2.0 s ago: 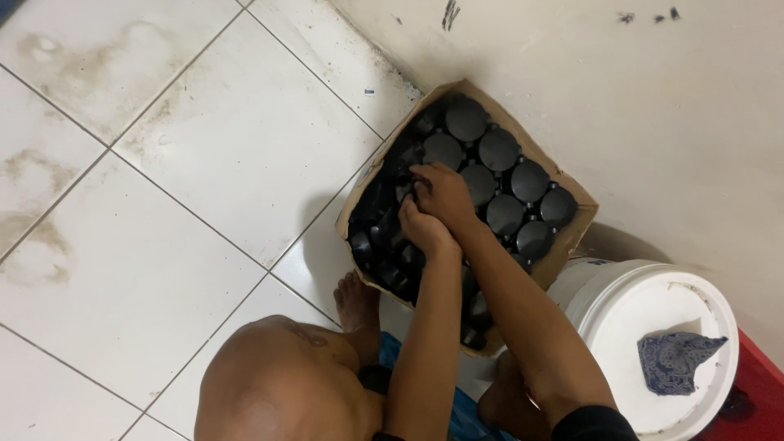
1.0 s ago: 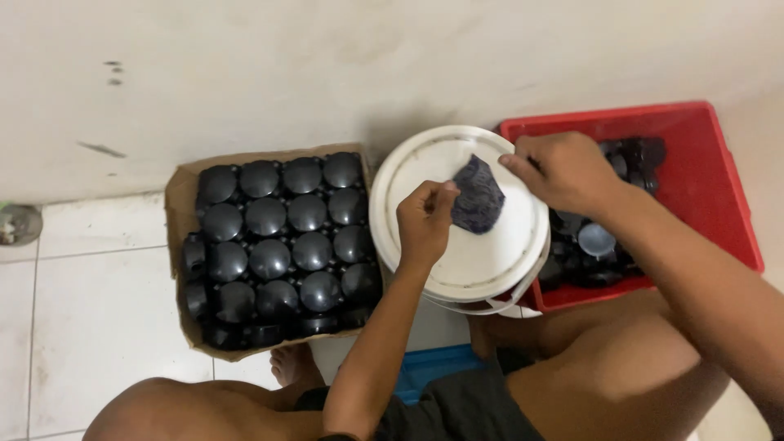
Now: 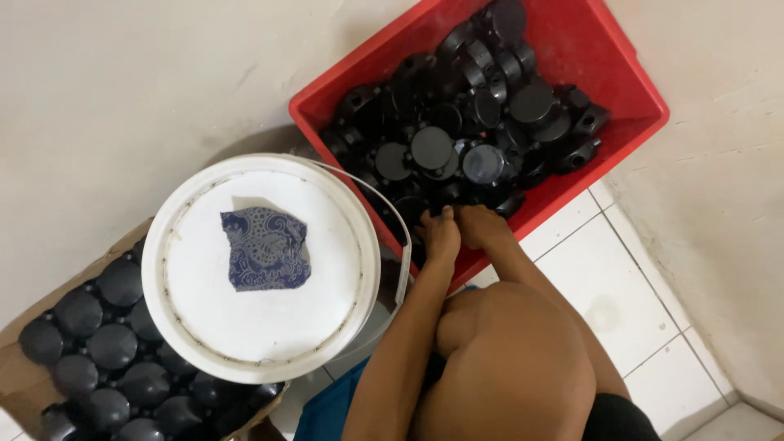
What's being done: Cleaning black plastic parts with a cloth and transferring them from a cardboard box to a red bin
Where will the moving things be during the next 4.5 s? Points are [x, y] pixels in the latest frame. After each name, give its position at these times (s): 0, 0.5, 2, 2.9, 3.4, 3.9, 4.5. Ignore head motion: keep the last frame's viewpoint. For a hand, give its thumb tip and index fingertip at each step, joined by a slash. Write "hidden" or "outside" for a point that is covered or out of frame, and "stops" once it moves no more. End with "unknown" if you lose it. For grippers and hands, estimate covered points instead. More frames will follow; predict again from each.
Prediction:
blue patterned cloth: [266, 249] [266, 249] [266, 249] [266, 249] [266, 249] [280, 245] [230, 218]
round black plastic part: hidden hidden [515, 156] [500, 137] [362, 170] [190, 294] [202, 288]
left hand: [441, 207]/[423, 213] [458, 212]/[444, 213] [511, 155]/[506, 142] [491, 161]/[482, 106] [382, 207]/[309, 130] [228, 318]/[128, 269] [235, 311]/[129, 266]
right hand: [468, 230]/[463, 225] [466, 205]/[467, 194] [525, 150]/[543, 147] [520, 148]/[514, 142] [400, 166]/[400, 166] [251, 246]/[252, 204] [234, 243]/[205, 220]

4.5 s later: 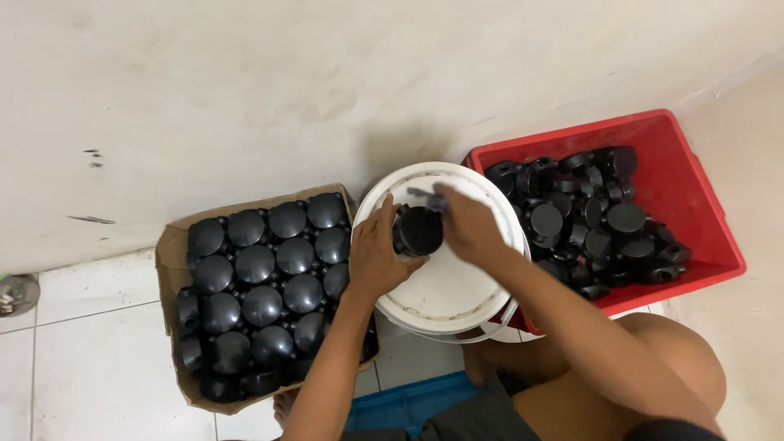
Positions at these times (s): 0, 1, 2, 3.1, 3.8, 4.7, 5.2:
blue patterned cloth: [431, 200] [412, 214] [452, 212] [426, 227] [417, 217] [416, 210] [421, 203]
left hand: [424, 259]/[387, 195] [407, 253]/[381, 199] [424, 249]/[412, 202] [416, 253]/[390, 197] [415, 260]/[384, 200] [415, 257]/[385, 197] [425, 267]/[396, 204]
right hand: [443, 213]/[438, 189] [407, 253]/[410, 210] [473, 201]/[455, 199] [428, 272]/[418, 246] [410, 271]/[402, 232] [412, 250]/[408, 219] [421, 208]/[428, 210]

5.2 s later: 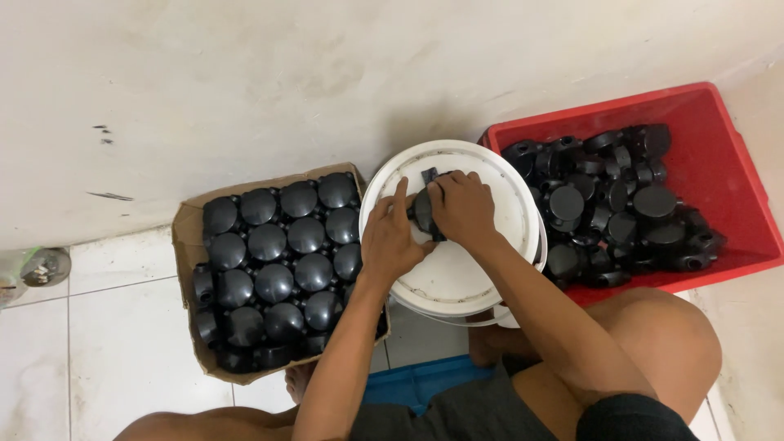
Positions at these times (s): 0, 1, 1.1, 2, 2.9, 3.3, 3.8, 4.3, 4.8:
blue patterned cloth: [431, 180] [458, 184] [460, 184] [470, 214] [465, 194] [460, 191] [459, 208] [459, 210] [465, 197]
left hand: [432, 245]/[403, 179] [435, 246]/[430, 190] [434, 243]/[429, 190] [440, 251]/[429, 196] [435, 240]/[428, 195] [440, 240]/[424, 197] [442, 230]/[410, 192] [442, 232]/[410, 195] [444, 247]/[424, 187]
right hand: [430, 185]/[437, 187] [458, 194]/[461, 201] [464, 197]/[461, 204] [456, 202]/[459, 207] [456, 210]/[456, 220] [453, 206]/[452, 220] [469, 211]/[460, 203] [448, 226]/[448, 221] [455, 191]/[458, 195]

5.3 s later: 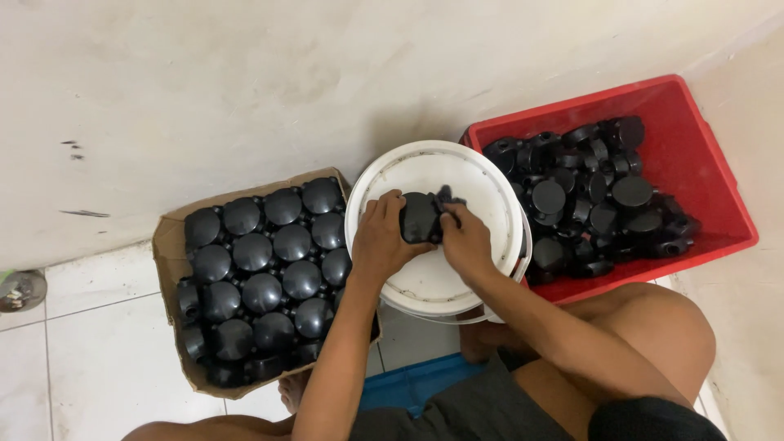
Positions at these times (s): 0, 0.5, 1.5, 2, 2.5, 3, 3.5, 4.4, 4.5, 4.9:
blue patterned cloth: [447, 201] [445, 213] [446, 224] [456, 204] [403, 202] [414, 171] [402, 170] [427, 183] [424, 178] [438, 187]
round black plastic part: [419, 218] [417, 215] [411, 216] [419, 216] [394, 228] [407, 210] [391, 210] [393, 199] [397, 198] [387, 192]
left hand: [433, 242]/[405, 202] [428, 237]/[401, 205] [430, 239]/[393, 194] [420, 236]/[406, 194] [405, 219]/[394, 213] [416, 230]/[402, 218] [391, 205]/[406, 193] [379, 199]/[398, 192] [382, 199]/[400, 191] [366, 201]/[389, 188]
right hand: [446, 214]/[443, 206] [448, 232]/[441, 227] [440, 232]/[442, 202] [442, 201]/[448, 192] [403, 237]/[391, 228] [419, 203]/[415, 179] [390, 233]/[385, 197] [413, 244]/[412, 210] [425, 235]/[422, 203] [440, 201]/[437, 190]

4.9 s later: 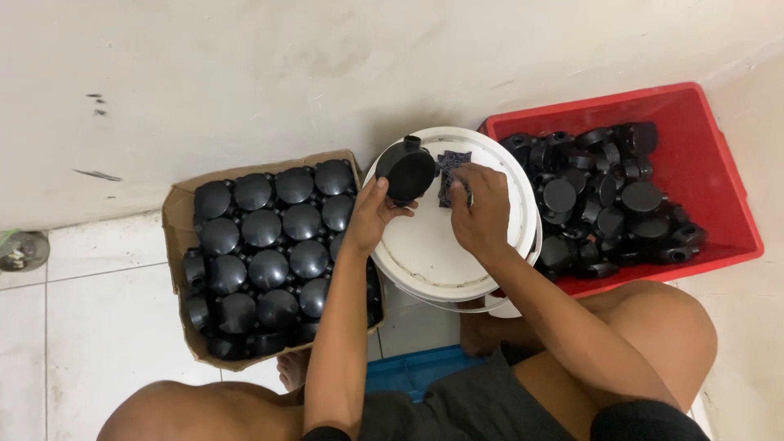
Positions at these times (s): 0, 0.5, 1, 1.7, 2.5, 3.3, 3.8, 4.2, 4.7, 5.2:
round black plastic part: [404, 172] [337, 177] [220, 216] [210, 216] [188, 217] [176, 224] [178, 232] stops
left hand: [383, 178]/[405, 168] [310, 201]/[326, 184] [202, 243]/[212, 234] [177, 263]/[194, 248] [187, 266]/[200, 248] [139, 268]/[171, 241] [152, 269]/[179, 250] [199, 229]/[211, 217] [338, 182]/[346, 184] [545, 216]/[555, 219]
right hand: [457, 183]/[454, 172] [333, 189]/[330, 149] [190, 240]/[193, 208] [173, 221]/[191, 210] [150, 236]/[156, 213] [166, 240]/[145, 235] [175, 228]/[147, 220] [217, 214]/[202, 201] [376, 195]/[378, 192] [633, 195]/[627, 185]

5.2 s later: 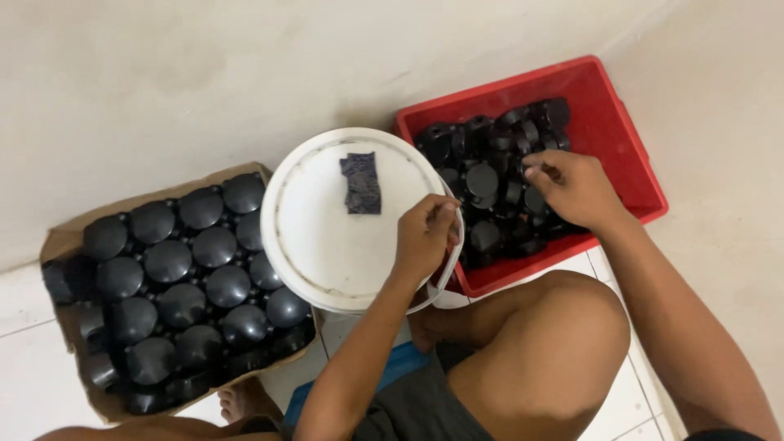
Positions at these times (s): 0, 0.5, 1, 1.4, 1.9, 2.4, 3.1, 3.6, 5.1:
blue patterned cloth: [360, 184] [360, 184] [360, 184] [360, 184] [360, 184] [355, 169] [329, 214] [339, 216] [338, 220]
round black plastic part: hidden [496, 235] [499, 224] [510, 177] [381, 192] [334, 230] [317, 233] stops
left hand: [447, 206]/[458, 207] [491, 226]/[477, 228] [498, 228]/[473, 221] [508, 204]/[479, 167] [393, 226]/[347, 172] [340, 261]/[313, 209] [327, 252]/[281, 189] [339, 252]/[283, 190] [310, 243]/[280, 189]
right hand: [531, 171]/[525, 162] [511, 231]/[510, 223] [515, 225]/[518, 218] [532, 178]/[533, 172] [416, 193]/[409, 185] [342, 188]/[362, 172] [334, 252]/[318, 226] [347, 250]/[339, 219] [326, 294]/[316, 240]

